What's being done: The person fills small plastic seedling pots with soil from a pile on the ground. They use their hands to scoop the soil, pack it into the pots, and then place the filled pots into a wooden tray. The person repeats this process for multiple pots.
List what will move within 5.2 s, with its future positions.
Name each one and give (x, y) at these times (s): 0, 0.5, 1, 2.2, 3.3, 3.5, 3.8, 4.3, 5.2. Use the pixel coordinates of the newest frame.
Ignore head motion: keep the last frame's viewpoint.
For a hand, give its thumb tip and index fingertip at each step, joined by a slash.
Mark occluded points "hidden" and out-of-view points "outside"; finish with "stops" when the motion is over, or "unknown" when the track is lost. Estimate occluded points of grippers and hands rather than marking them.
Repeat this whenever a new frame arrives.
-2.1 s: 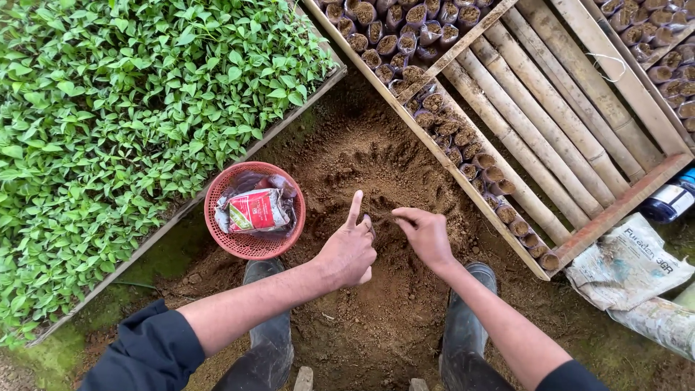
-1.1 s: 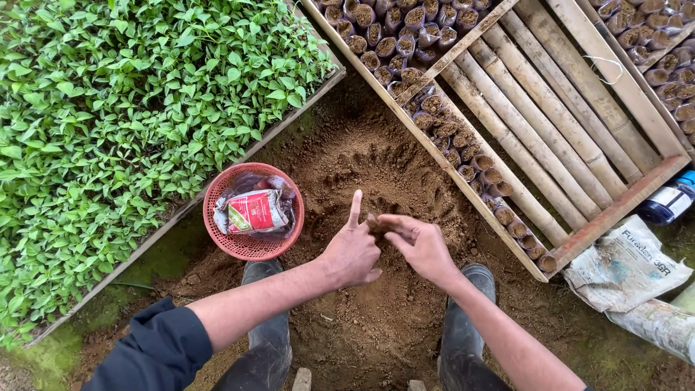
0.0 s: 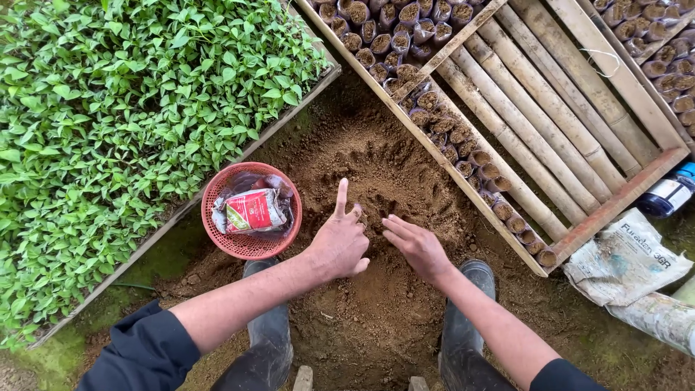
left hand: (363, 260)/(345, 246) (371, 265)/(351, 251) (368, 269)/(346, 255) (363, 264)/(349, 250) (376, 266)/(359, 250) (371, 267)/(352, 253) (366, 269)/(348, 254) (367, 268)/(351, 252) (363, 270)/(344, 255)
right hand: (406, 238)/(385, 234) (391, 235)/(370, 227) (388, 245)/(368, 229) (398, 223)/(387, 218) (391, 226)/(382, 211) (397, 239)/(384, 220) (402, 222)/(393, 216) (402, 236)/(382, 222) (392, 248)/(379, 227)

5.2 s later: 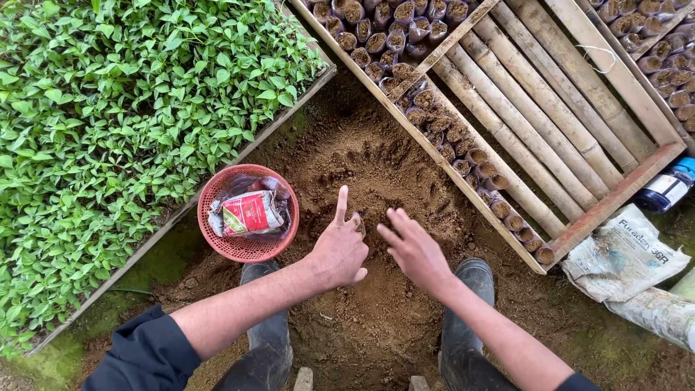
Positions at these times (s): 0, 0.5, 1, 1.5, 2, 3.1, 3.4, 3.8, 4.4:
small plastic seedling pot: (356, 224) (365, 225) (357, 223) (360, 225) (370, 230) (358, 226) stops
left hand: (362, 270)/(343, 256) (370, 274)/(350, 259) (363, 271)/(340, 256) (364, 275)/(344, 258) (374, 278)/(353, 263) (363, 276)/(339, 262) (369, 274)/(346, 260) (363, 273)/(341, 257) (360, 270)/(339, 254)
right hand: (391, 247)/(377, 227) (389, 229)/(376, 220) (400, 233)/(392, 215) (400, 224)/(391, 219) (385, 231)/(375, 229) (395, 233)/(388, 222) (400, 234)/(394, 225) (409, 238)/(388, 234) (393, 254)/(372, 248)

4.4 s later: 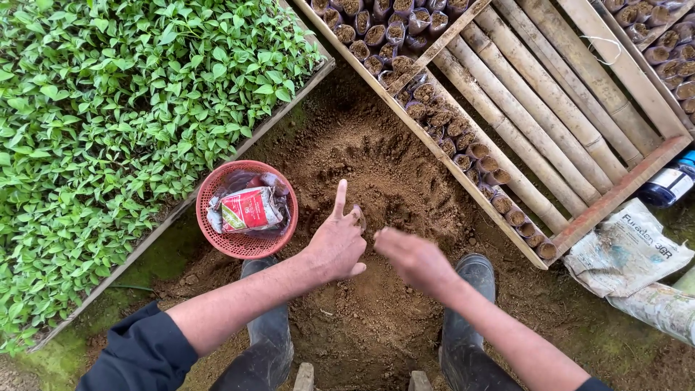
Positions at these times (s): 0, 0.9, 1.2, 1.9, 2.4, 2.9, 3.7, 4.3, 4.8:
small plastic seedling pot: (357, 220) (358, 224) (366, 224) (370, 227) (367, 220) (370, 220) (368, 221) (372, 222) (364, 217)
left hand: (360, 265)/(340, 250) (355, 266)/(340, 257) (364, 267)/(348, 257) (367, 272)/(352, 259) (367, 268)/(349, 253) (374, 267)/(356, 251) (373, 268)/(352, 252) (375, 269)/(356, 251) (368, 262)/(346, 249)
right hand: (393, 249)/(373, 244) (413, 235)/(393, 226) (390, 232)/(386, 212) (398, 248)/(371, 236) (405, 235)/(386, 224) (397, 226)/(389, 218) (414, 213)/(401, 207) (398, 229)/(388, 210) (397, 233)/(393, 213)

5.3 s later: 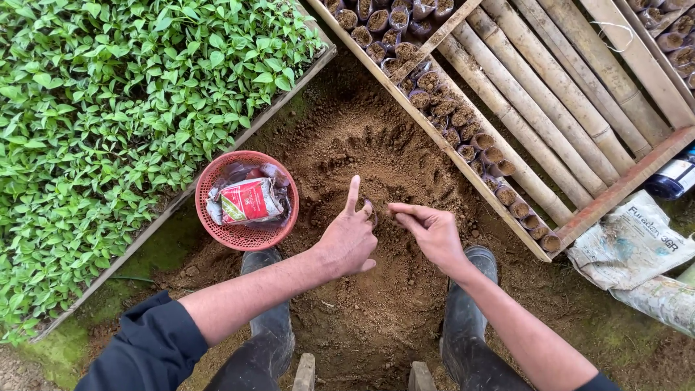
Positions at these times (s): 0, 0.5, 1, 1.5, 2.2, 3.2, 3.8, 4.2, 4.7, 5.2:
small plastic seedling pot: (367, 214) (373, 219) (377, 222) (384, 220) (384, 225) (403, 212) (404, 214) (404, 212) (401, 217) (399, 226)
left hand: (370, 262)/(349, 247) (374, 268)/(352, 254) (376, 269)/(356, 252) (384, 257)/(367, 244) (379, 252)/(367, 241) (373, 164)/(406, 166) (399, 184)/(426, 186) (399, 183)/(422, 184) (397, 191)/(414, 202) (405, 199)/(415, 221)
right hand: (401, 218)/(391, 207) (402, 239)/(369, 228) (398, 247)/(375, 235) (404, 240)/(398, 217) (376, 235)/(364, 219) (396, 216)/(420, 181) (399, 244)/(397, 219) (402, 231)/(406, 227) (406, 226)/(403, 214) (408, 223)/(404, 219)

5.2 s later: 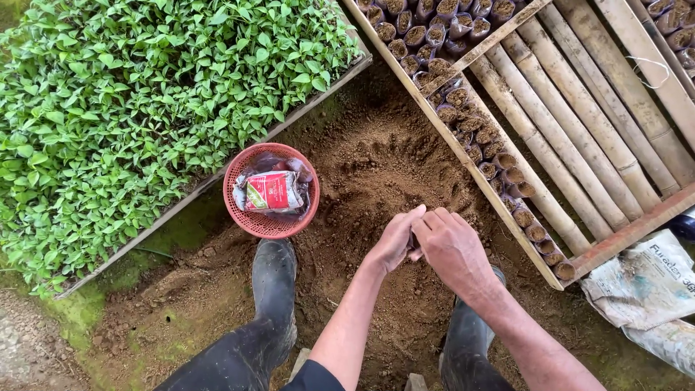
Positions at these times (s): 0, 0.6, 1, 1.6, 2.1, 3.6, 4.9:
small plastic seedling pot: (414, 234) (371, 204) (397, 210) (401, 214) (401, 215) (392, 207) (406, 214)
left hand: (422, 208)/(430, 231) (364, 177)/(381, 198) (390, 186)/(405, 199) (398, 190)/(412, 205) (397, 184)/(415, 204) (386, 180)/(403, 194) (404, 185)/(419, 204)
right hand: (423, 231)/(419, 227) (414, 237)/(397, 230) (428, 218)/(426, 209) (438, 216)/(437, 202) (417, 222)/(407, 215) (432, 216)/(430, 201) (419, 222)/(420, 209)

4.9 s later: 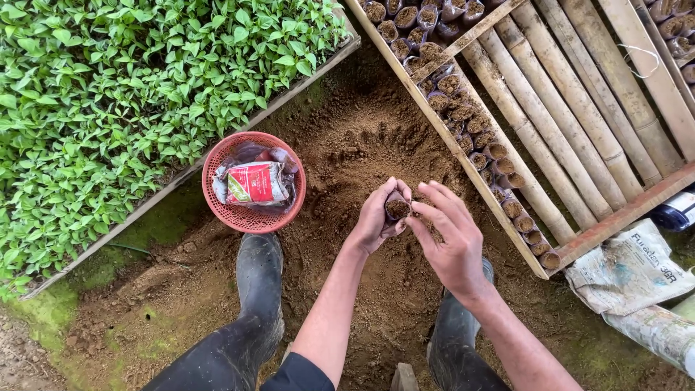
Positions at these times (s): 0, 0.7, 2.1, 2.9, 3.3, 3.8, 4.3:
right hand: (410, 219)/(412, 205) (398, 234)/(398, 208) (420, 220)/(413, 213) (394, 239)/(392, 209) (411, 232)/(410, 205) (412, 225)/(412, 211) (405, 254)/(396, 214)

